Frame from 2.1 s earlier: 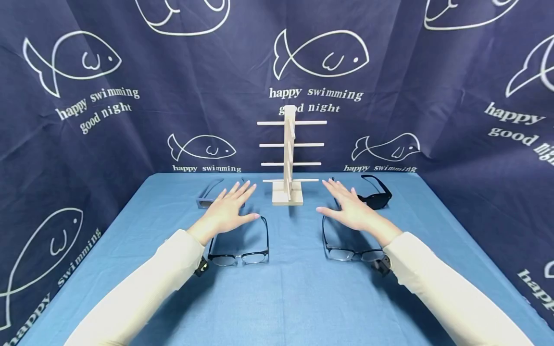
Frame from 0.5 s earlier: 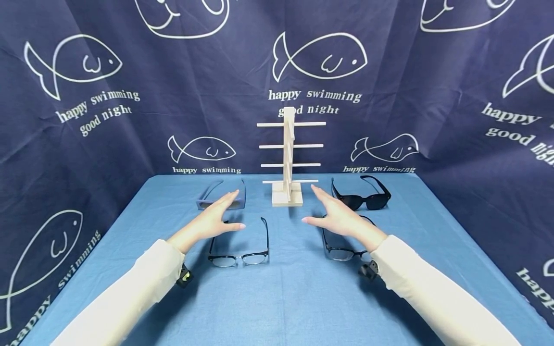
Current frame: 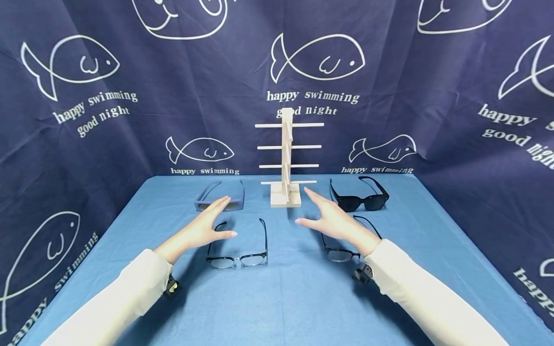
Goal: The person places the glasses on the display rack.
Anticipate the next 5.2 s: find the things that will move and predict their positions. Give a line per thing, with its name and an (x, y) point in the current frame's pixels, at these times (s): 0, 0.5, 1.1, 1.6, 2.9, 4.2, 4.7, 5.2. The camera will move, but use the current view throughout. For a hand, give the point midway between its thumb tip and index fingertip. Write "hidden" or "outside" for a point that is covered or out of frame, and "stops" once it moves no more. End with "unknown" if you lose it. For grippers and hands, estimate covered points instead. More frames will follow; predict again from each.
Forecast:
right hand: (305, 202) (299, 206) (291, 211) (283, 221) (273, 237) (269, 246) stops

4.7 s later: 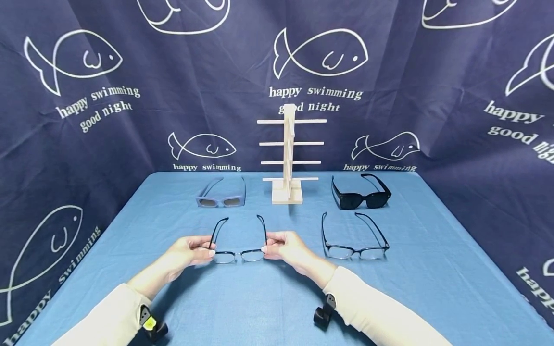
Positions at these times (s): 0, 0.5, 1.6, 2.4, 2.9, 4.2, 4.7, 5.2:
black half-rim clear eyeglasses: (239, 252) (240, 249) (249, 239) (260, 231) (270, 226) (285, 210) (289, 207) (290, 204)
left hand: (217, 247) (218, 244) (225, 232) (236, 224) (246, 218) (261, 205) (267, 202) (268, 200)
right hand: (269, 243) (270, 240) (282, 230) (295, 223) (305, 216) (320, 203) (321, 200) (321, 199)

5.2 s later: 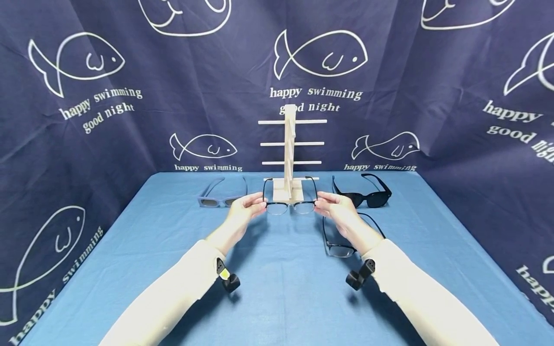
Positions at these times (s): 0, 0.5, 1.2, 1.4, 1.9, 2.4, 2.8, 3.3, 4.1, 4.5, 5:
left hand: (269, 200) (270, 197) (271, 193) (271, 192) (271, 191) (272, 191) (270, 192) (264, 192) (262, 196) (259, 197) (253, 199)
right hand: (322, 198) (323, 197) (322, 195) (321, 194) (320, 192) (319, 191) (322, 192) (324, 189) (313, 193) (308, 194) (299, 197)

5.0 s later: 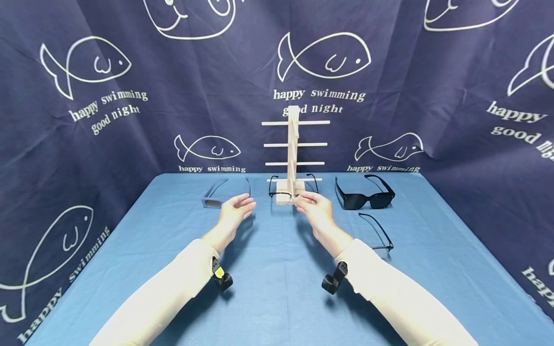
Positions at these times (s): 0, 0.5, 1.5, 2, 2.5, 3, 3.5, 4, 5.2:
left hand: (256, 199) (248, 202) (220, 197) (209, 198) (205, 195) (205, 193) (204, 192) (205, 191) (211, 195)
right hand: (302, 197) (291, 193) (276, 190) (266, 184) (259, 184) (253, 183) (251, 185) (249, 187) (248, 193)

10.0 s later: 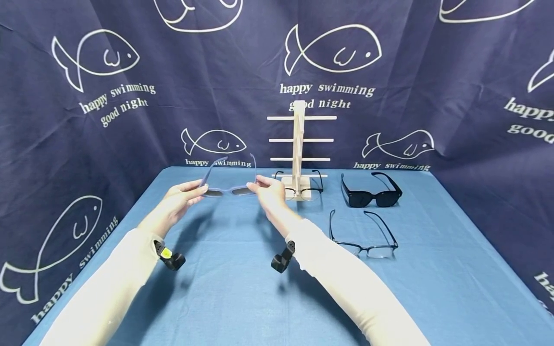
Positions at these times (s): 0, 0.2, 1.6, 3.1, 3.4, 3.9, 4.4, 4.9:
blue-framed sunglasses: (228, 191) (230, 192) (244, 198) (267, 202) (274, 202) (284, 197) (293, 191) (295, 189)
left hand: (209, 184) (210, 186) (223, 189) (245, 192) (250, 192) (258, 189) (267, 184) (269, 181)
right hand: (255, 180) (257, 180) (275, 186) (302, 191) (309, 191) (319, 187) (328, 182) (329, 180)

